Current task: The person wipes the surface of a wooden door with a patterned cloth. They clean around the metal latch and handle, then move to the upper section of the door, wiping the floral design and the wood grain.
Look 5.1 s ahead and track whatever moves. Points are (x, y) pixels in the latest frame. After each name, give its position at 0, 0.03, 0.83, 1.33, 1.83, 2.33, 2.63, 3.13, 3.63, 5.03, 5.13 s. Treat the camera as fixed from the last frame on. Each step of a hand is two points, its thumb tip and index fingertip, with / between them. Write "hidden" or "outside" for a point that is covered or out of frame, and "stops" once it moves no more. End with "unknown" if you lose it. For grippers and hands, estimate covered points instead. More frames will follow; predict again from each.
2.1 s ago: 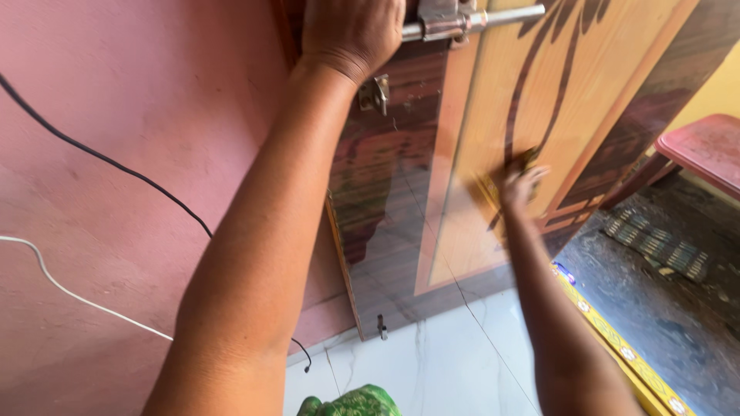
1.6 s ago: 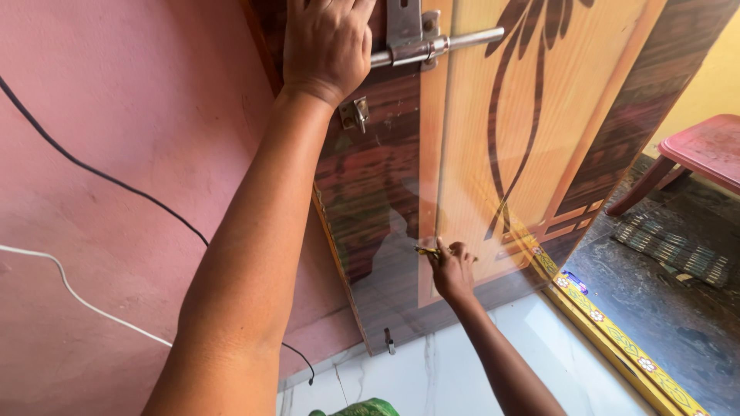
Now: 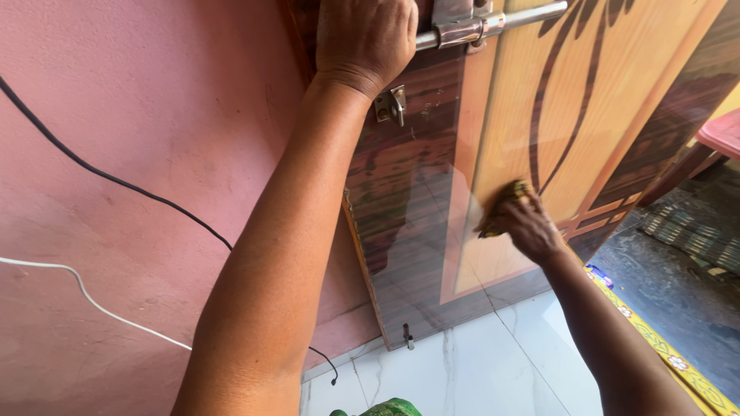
yellow and black patterned cloth: (504, 207) (510, 205) outside (465, 3) (460, 3) (468, 2) (464, 11) (466, 26) outside outside outside
wooden door with floral design: (503, 87) (503, 87) (503, 87) (507, 58) (510, 63) (502, 88) (497, 98) (471, 112) (457, 102) stops
left hand: outside/(391, 19) outside/(391, 19) outside outside (378, 9)/outside (404, 13)/outside (401, 17)/outside outside outside outside outside
right hand: (509, 225)/(489, 221) (517, 221)/(500, 216) (450, 6)/outside (460, 20)/outside (460, 23)/outside (461, 23)/outside (466, 30)/outside (472, 34)/outside outside outside outside

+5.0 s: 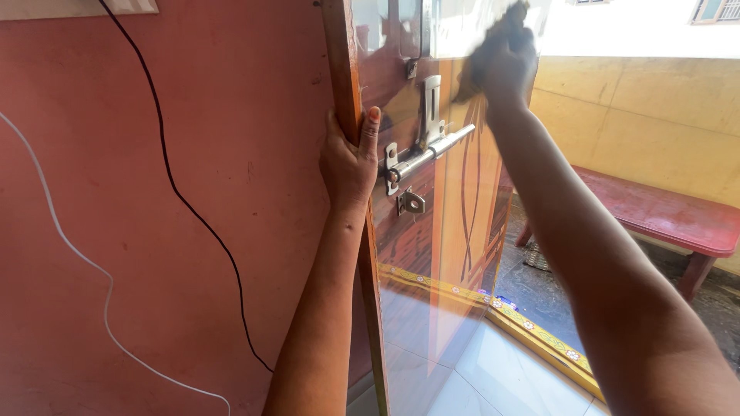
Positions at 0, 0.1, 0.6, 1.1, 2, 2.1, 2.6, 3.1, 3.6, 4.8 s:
yellow and black patterned cloth: (490, 55) (481, 92) (434, 145) (451, 222) (397, 202) (396, 207) (404, 217) (469, 288) (466, 306) hidden
wooden door with floral design: (439, 179) (439, 181) (436, 191) (438, 186) (439, 186) (439, 182) (441, 182) (448, 195) (443, 190) (460, 169)
left hand: (377, 112)/(362, 119) (376, 111)/(362, 118) (368, 114)/(351, 119) (367, 119)/(346, 118) (365, 122)/(346, 116) (364, 120)/(345, 115) (366, 124)/(352, 123) (385, 214)/(354, 198) (439, 310)/(443, 316) unknown
right hand: (499, 35)/(491, 41) (489, 63)/(476, 66) (423, 134)/(439, 99) (457, 212)/(465, 171) (403, 208)/(404, 185) (399, 216)/(403, 190) (411, 209)/(412, 199) (493, 271)/(471, 268) (492, 291)/(463, 285) (413, 211)/(417, 206)

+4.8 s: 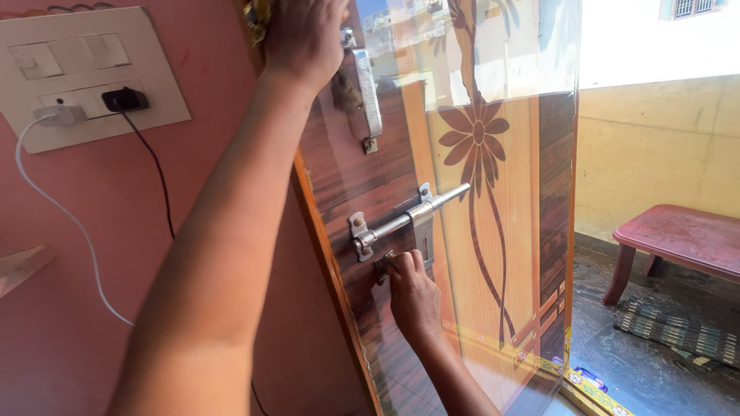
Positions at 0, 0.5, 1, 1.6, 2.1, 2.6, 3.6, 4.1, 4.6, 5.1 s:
yellow and black patterned cloth: hidden (322, 176) (346, 65) (357, 87) (363, 169) (306, 90) (365, 347) (440, 339) (442, 272) (463, 206)
wooden door with floral design: (445, 225) (446, 235) (444, 233) (441, 238) (441, 239) (436, 238) (428, 252) (428, 252) (415, 250) (422, 250)
right hand: (392, 269)/(396, 264) (390, 274)/(394, 267) (393, 273)/(398, 266) (393, 273)/(400, 267) (394, 269)/(398, 261) (392, 269)/(396, 260) (397, 289)/(400, 281) (473, 347)/(460, 339) (450, 257)/(449, 259) (461, 189)/(464, 187)

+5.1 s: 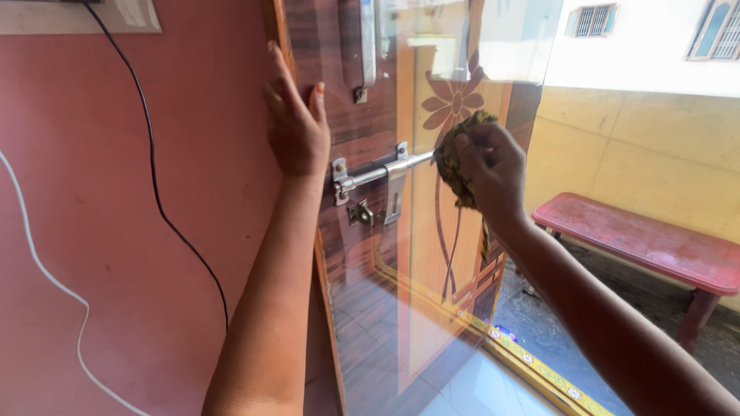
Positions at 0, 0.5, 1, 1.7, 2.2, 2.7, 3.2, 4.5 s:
yellow and black patterned cloth: (460, 156) (451, 148) outside outside (434, 37) (382, 95) (465, 119) (330, 14)
wooden door with floral design: (414, 196) (429, 187) (429, 171) (433, 170) (427, 176) stops
left hand: (319, 83)/(269, 51) (308, 80)/(266, 52) (300, 79)/(263, 53) (332, 85)/(318, 44) (337, 89)/(324, 45) (338, 92)/(325, 52) (332, 103)/(322, 80) (336, 88)/(327, 44)
right hand: (461, 139)/(462, 139) (450, 134)/(457, 127) (385, 4)/outside outside outside (379, 124)/(375, 124) (475, 98)/(474, 93) (335, 6)/outside

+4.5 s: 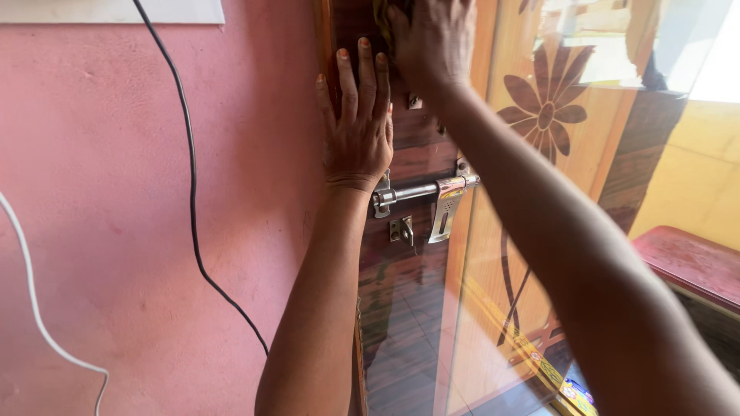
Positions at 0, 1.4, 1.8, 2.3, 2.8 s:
yellow and black patterned cloth: (388, 18) (424, 5) (433, 43) (432, 95) (417, 118)
left hand: (385, 102)/(379, 53) (382, 102)/(374, 56) (371, 104)/(372, 53) (406, 107)/(377, 52) (399, 105)/(381, 55)
right hand: (395, 10)/outside outside/(448, 2) (438, 58)/(442, 45) (424, 104)/(440, 100) (425, 162)/(409, 140)

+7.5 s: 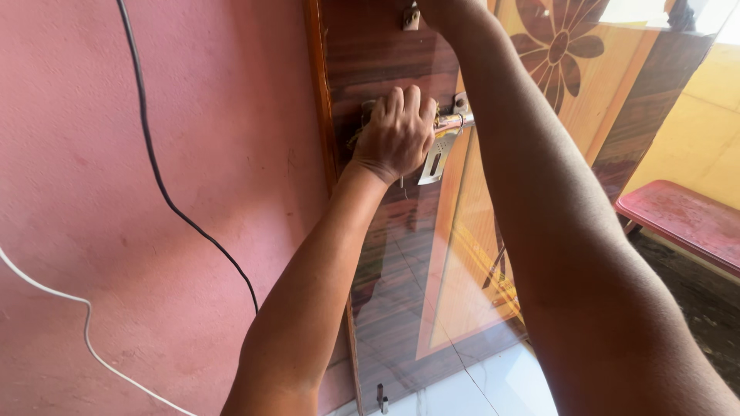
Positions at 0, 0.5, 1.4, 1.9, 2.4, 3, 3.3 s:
yellow and black patterned cloth: (363, 121) (362, 139) (363, 135) (358, 136) (362, 124) (423, 154) (431, 113)
left hand: (422, 121)/(416, 114) (429, 113)/(412, 114) (435, 110)/(418, 101) (429, 110)/(414, 106) (436, 81)/(422, 84) (421, 161)/(409, 149) (427, 114)/(420, 113)

